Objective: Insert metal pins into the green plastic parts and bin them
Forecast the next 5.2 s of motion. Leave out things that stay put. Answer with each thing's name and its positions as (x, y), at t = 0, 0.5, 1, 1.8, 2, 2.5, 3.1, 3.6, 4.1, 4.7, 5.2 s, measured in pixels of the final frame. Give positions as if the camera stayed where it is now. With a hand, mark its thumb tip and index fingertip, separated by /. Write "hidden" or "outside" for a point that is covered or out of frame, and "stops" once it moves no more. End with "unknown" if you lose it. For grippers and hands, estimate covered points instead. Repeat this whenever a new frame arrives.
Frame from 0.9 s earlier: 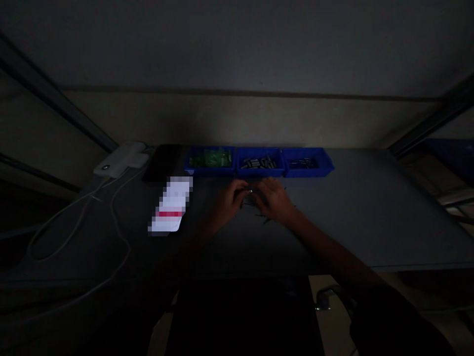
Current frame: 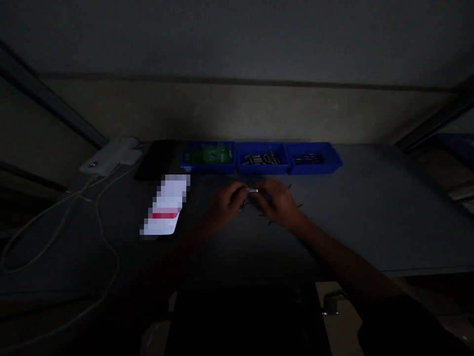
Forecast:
left hand: (247, 191)/(249, 191) (244, 188)/(246, 190) (223, 197)/(238, 189) (236, 203)/(240, 203) (237, 197)/(239, 199) (243, 190)/(244, 189) (243, 189)/(244, 192) (242, 188)/(243, 193) (241, 196)/(241, 192) (254, 177)/(252, 190) (254, 186)/(254, 178)
right hand: (254, 195)/(252, 192) (253, 198)/(251, 192) (270, 164)/(281, 150) (250, 202)/(247, 198) (251, 203)/(246, 197) (253, 193)/(251, 191) (251, 195)/(249, 191) (253, 194)/(250, 190) (280, 161)/(282, 154) (262, 186)/(259, 181) (258, 185)/(259, 187)

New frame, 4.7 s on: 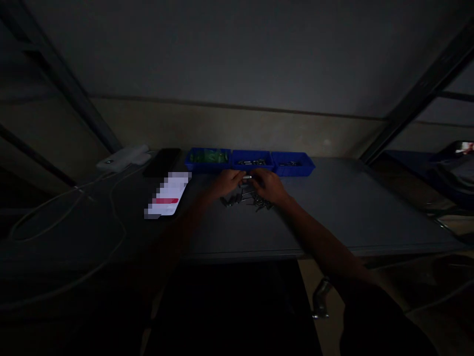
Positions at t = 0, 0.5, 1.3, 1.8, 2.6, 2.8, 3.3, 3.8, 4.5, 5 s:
small metal sleeve: (247, 177) (246, 176) (247, 173) (246, 175) (265, 163) hidden hidden hidden hidden hidden
left hand: (245, 171)/(243, 183) (245, 179)/(245, 173) (244, 175)/(244, 173) (241, 172)/(242, 179) (245, 184)/(243, 181) (243, 187)/(242, 186) (240, 174)/(240, 178) (241, 169)/(242, 178) (245, 171)/(245, 179) (249, 177)/(246, 179)
right hand: (252, 179)/(249, 176) (248, 177)/(249, 182) (249, 177)/(248, 176) (248, 180)/(249, 171) (266, 160)/(272, 161) (265, 162)/(272, 158) (247, 183)/(246, 173) (247, 180)/(247, 173) (248, 177)/(249, 170) (251, 173)/(251, 179)

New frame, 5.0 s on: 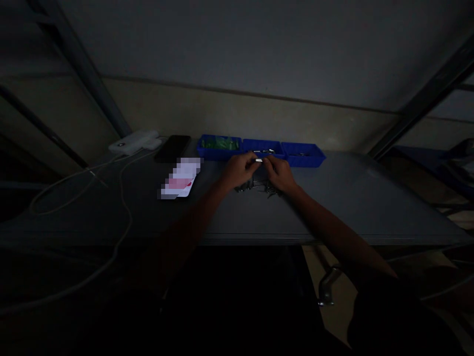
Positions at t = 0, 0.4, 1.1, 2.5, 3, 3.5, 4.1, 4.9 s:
small metal sleeve: hidden hidden hidden (251, 165) (259, 161) (264, 159) (265, 157) (254, 170)
left hand: (260, 164)/(257, 167) (257, 159)/(255, 172) (246, 190)/(247, 181) (207, 146)/(211, 145) unknown
right hand: (262, 160)/(261, 167) (260, 164)/(261, 159) (280, 151)/(282, 151) (255, 168)/(253, 167) (263, 162)/(262, 162) (267, 159)/(267, 162) (268, 155)/(267, 162) (257, 172)/(252, 172)

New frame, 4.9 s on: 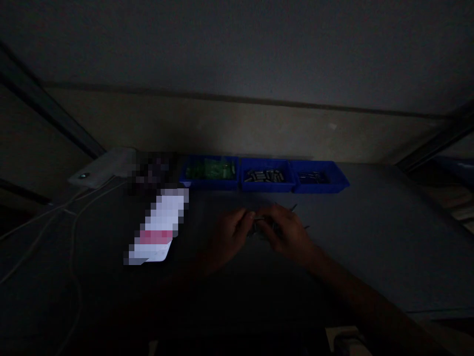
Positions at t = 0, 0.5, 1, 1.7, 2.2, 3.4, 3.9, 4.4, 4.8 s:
small metal sleeve: (258, 217) (257, 215) (279, 187) hidden hidden hidden hidden hidden hidden
left hand: (252, 213)/(249, 230) (251, 217)/(253, 215) (240, 210)/(244, 212) (243, 248)/(254, 236) (252, 216)/(252, 210) (248, 215)/(251, 217) (253, 216)/(252, 217) (256, 222)/(255, 218) (253, 217)/(255, 219)
right hand: (261, 222)/(255, 221) (261, 219)/(257, 218) (283, 190)/(280, 191) unknown

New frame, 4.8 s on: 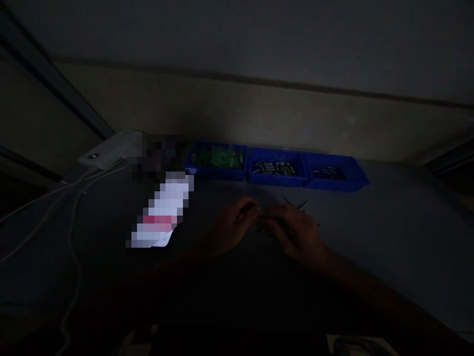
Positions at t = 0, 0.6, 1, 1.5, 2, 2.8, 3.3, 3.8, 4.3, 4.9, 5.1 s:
small metal sleeve: (261, 216) (262, 211) (297, 172) (295, 172) hidden hidden hidden hidden hidden hidden hidden
small metal sleeve: hidden hidden hidden hidden (262, 210) (266, 216) stops
left hand: (259, 210)/(260, 213) (257, 206)/(258, 217) (262, 225)/(262, 217) (262, 225)/(262, 221) (253, 209)/(256, 209) (257, 218)/(263, 220) (259, 217)/(264, 214) (263, 224)/(265, 219) (261, 218)/(262, 220) (257, 214)/(259, 224) (257, 219)/(260, 222)
right hand: (269, 223)/(262, 221) (270, 220)/(265, 216) (299, 177)/(300, 179) (298, 174)/(297, 181) (272, 213)/(266, 213) (268, 223)/(268, 233) (269, 219)/(269, 229) (271, 224)/(274, 234) (274, 219)/(274, 230) (265, 228)/(265, 222) (267, 226)/(266, 223)

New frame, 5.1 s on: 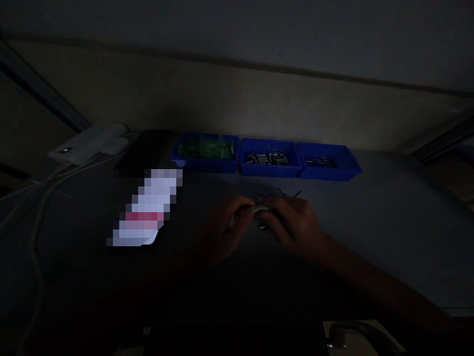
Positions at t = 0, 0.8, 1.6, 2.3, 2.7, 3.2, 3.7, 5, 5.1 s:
small metal sleeve: (259, 209) (260, 208) (290, 163) hidden hidden hidden hidden hidden hidden
small metal sleeve: hidden hidden hidden (257, 205) (256, 206) (287, 174) hidden hidden hidden
left hand: (251, 209)/(254, 213) (253, 213)/(256, 212) (251, 216)/(252, 219) (245, 205)/(248, 207) (247, 207)/(249, 208) (250, 211)/(252, 208) (245, 204)/(247, 209) (245, 197)/(241, 214) (246, 198)/(244, 211)
right hand: (261, 216)/(260, 214) (263, 217)/(258, 208) (293, 169)/(296, 164) (267, 211)/(262, 210) (268, 209)/(266, 211) (298, 182)/(298, 182) (334, 157)/(341, 148) (266, 213)/(265, 214) (269, 207)/(269, 208)

